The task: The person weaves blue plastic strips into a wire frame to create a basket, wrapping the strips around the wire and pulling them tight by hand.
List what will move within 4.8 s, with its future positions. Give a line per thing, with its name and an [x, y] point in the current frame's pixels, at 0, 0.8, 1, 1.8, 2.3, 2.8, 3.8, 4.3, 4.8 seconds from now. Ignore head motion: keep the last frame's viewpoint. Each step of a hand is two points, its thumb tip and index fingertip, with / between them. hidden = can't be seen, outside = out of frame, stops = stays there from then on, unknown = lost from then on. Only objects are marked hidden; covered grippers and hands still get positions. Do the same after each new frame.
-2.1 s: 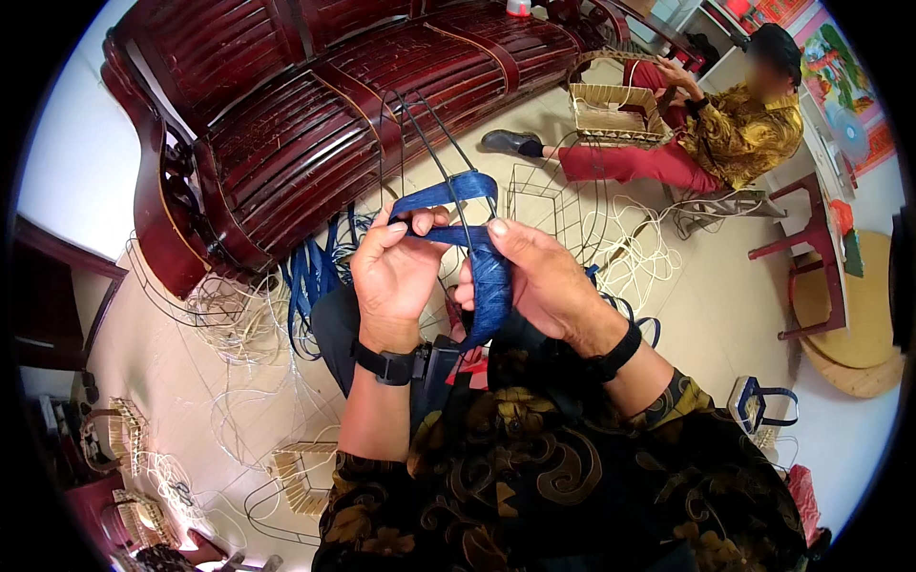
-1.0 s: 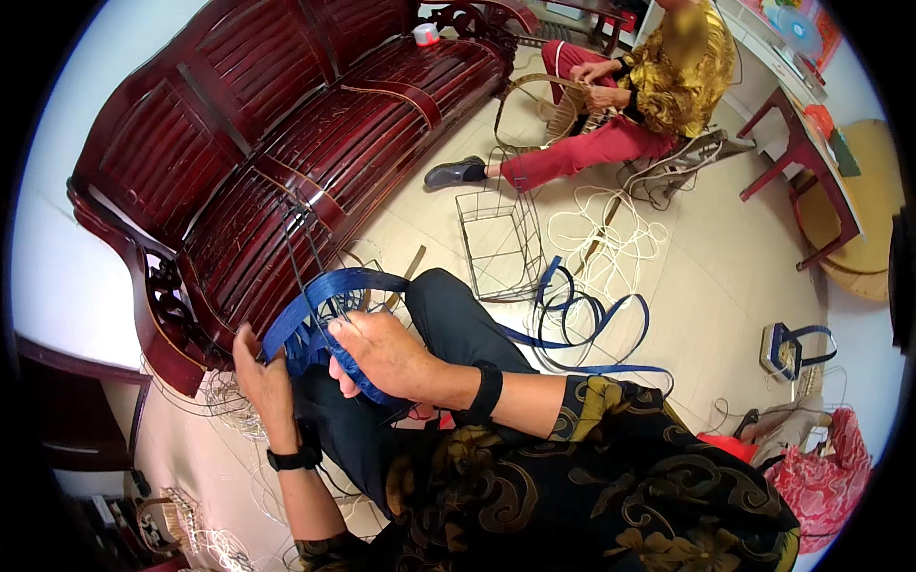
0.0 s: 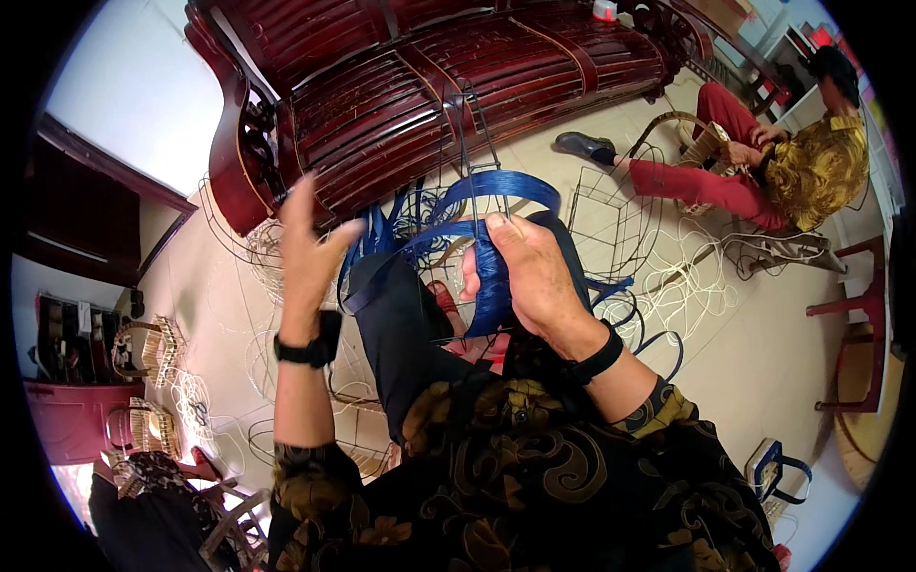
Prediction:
black wire basket frame with blue-wrapped handle: [484, 222] [468, 213] [468, 209] [467, 203] [472, 205] [461, 226] [458, 214] [467, 214] [480, 223]
long blue plastic strip: [479, 186] [365, 230] [460, 181] [373, 225] [437, 212] [396, 220] [471, 204] [386, 214] [406, 218]
left hand: [355, 228]/[323, 183] [217, 334]/[214, 333] [323, 252]/[314, 217] [194, 338]/[199, 342] [402, 209]/[413, 198] [353, 227]/[356, 229] [432, 230]/[425, 227] [272, 254]/[264, 262] [254, 241]/[252, 226]
right hand: [494, 218]/[466, 235] [476, 218]/[460, 259] [472, 217]/[458, 257] [470, 215]/[453, 253] [474, 212]/[455, 249] [459, 219]/[444, 258] [463, 223]/[450, 251] [475, 213]/[456, 252] [486, 216]/[467, 243]

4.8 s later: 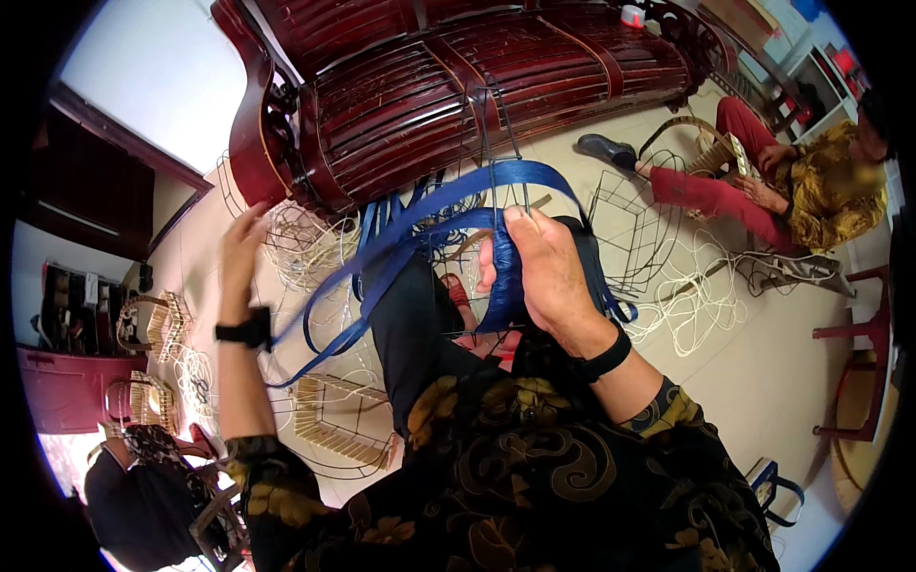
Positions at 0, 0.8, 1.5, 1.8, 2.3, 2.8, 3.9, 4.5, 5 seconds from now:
long blue plastic strip: [429, 207] [416, 225] [398, 182] [417, 211] [431, 172] [394, 258] [420, 205] stops
left hand: [267, 223]/[266, 208] [193, 268]/[184, 266] [177, 246]/[182, 241] [230, 231]/[223, 212] [343, 193]/[347, 194] [204, 278]/[220, 275] [459, 191]/[474, 226] [449, 188]/[457, 216] [460, 190]/[446, 245]
right hand: [510, 211]/[489, 237] [515, 211]/[494, 238] [508, 211]/[486, 239] [510, 213]/[489, 239] [525, 210]/[502, 237] [511, 210]/[491, 239] [486, 253]/[479, 246] [494, 214]/[476, 244] [485, 235]/[479, 245]

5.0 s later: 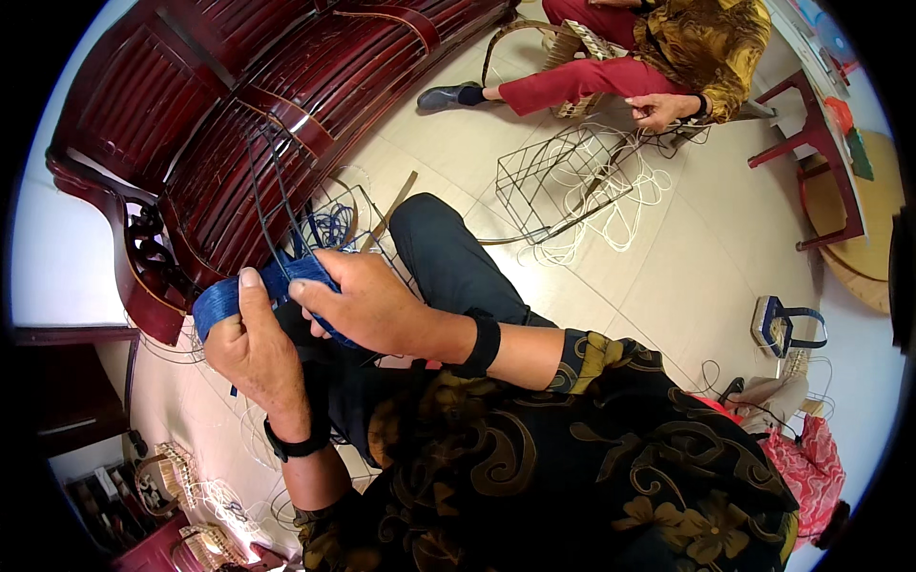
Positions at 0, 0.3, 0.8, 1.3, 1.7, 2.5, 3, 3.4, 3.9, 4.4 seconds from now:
black wire basket frame with blue-wrapped handle: [301, 269] [310, 270] [327, 249] [347, 227] [325, 232] [321, 264] [314, 250] [310, 255] [301, 262] [294, 256]
long blue plastic strip: [222, 300] [228, 299] [265, 284] [324, 259] [327, 275] [317, 311] [313, 293] [265, 277] [235, 261] [234, 242]
left hand: [247, 271]/[272, 320] [287, 274]/[286, 282] [330, 242]/[296, 245] [303, 228]/[322, 245] [297, 234]/[324, 252] [291, 252]/[314, 239] [277, 245]/[308, 231] [278, 257]/[295, 236] [272, 241]/[278, 231] [282, 250]/[284, 240]
right hand: [297, 291]/[305, 298] [310, 289]/[301, 222] [342, 231]/[341, 205] [348, 195]/[350, 203] [335, 204]/[341, 212] [328, 238]/[335, 244] [319, 236]/[324, 240] [296, 232]/[294, 225] [283, 228]/[281, 212] [275, 231]/[272, 192]

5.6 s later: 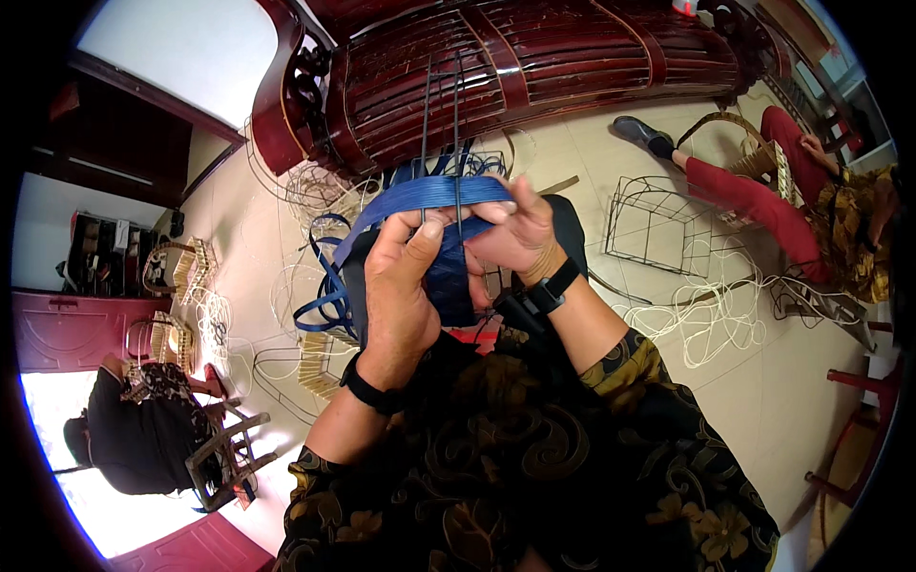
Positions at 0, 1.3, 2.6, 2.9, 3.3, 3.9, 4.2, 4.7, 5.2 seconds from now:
black wire basket frame with blue-wrapped handle: [444, 214] [468, 217] [478, 221] [474, 222] [468, 218] [456, 230] [436, 233] [480, 212] [470, 198]
long blue plastic strip: [437, 193] [535, 184] [512, 212] [459, 192] [549, 186] [439, 176] [479, 190] [543, 73] [502, 108]
left hand: [431, 219]/[449, 216] [448, 205]/[465, 192] [472, 219]/[480, 206] [466, 218]/[471, 199] [463, 215]/[473, 195] [452, 214]/[462, 194] [426, 225]/[439, 201] [481, 224]/[462, 165] [482, 210]/[458, 152]
right hand: [536, 169]/[505, 203] [730, 236]/[719, 234] [768, 257]/[767, 242] [502, 202]/[497, 200] [809, 323]/[807, 323] [483, 205]/[482, 184] [560, 198]/[565, 201] [808, 378]/[816, 383] [582, 176]/[572, 170]

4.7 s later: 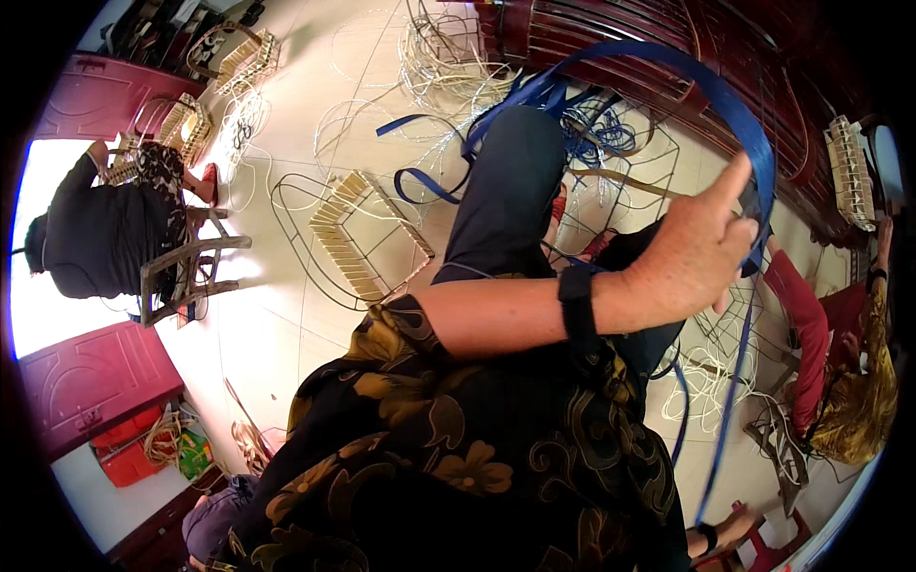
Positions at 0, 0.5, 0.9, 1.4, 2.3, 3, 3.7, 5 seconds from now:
black wire basket frame with blue-wrapped handle: [747, 214] [739, 192] [752, 192] [739, 217] [739, 224] [729, 214] [730, 211] [750, 225]
long blue plastic strip: [723, 97] [751, 125] [740, 145] [737, 151] [758, 260] [700, 297] [748, 229] [791, 264]
left hand: [750, 229]/[750, 159] [750, 215]/[755, 147] [753, 211]/[745, 179] [748, 215]/[746, 160] [754, 218]/[738, 148] [745, 205]/[728, 150] [745, 202]/[744, 183] [754, 222]/[755, 234]
right hand: [749, 497]/[748, 506] [775, 235]/[764, 220] [772, 505]/[767, 505] [762, 234]/[750, 209] [800, 376]/[806, 359] [712, 553]/[708, 557] [764, 246]/[733, 219] [814, 263]/[794, 264]

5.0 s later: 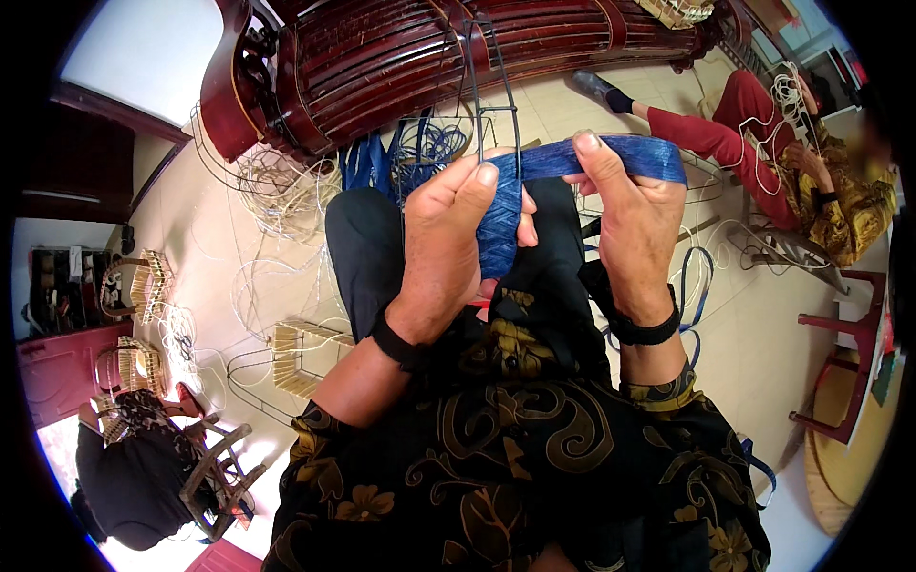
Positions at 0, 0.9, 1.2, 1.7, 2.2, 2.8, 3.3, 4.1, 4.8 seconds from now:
black wire basket frame with blue-wrapped handle: [498, 169] [508, 163] [501, 156] [507, 139] [495, 140] [501, 139] [486, 139] [532, 138] [548, 141]
long blue plastic strip: [565, 157] [583, 158] [612, 129] [550, 89] [491, 74] [461, 90] [444, 81] [564, 82] [582, 97]
left hand: [491, 167]/[517, 166] [485, 142]/[528, 156] [482, 136]/[516, 136] [489, 134]/[514, 123] [493, 120]/[487, 82] [432, 86]/[456, 86] [417, 79]/[443, 73] [521, 123]/[562, 121] [545, 128]/[563, 147]
right hand: [585, 134]/[574, 152] [622, 134]/[609, 159] [552, 123]/[552, 133] [508, 89]/[504, 122] [534, 71]/[509, 77] [534, 120]/[525, 141] [505, 113]/[476, 137] [555, 128]/[526, 153] [576, 135]/[548, 158]

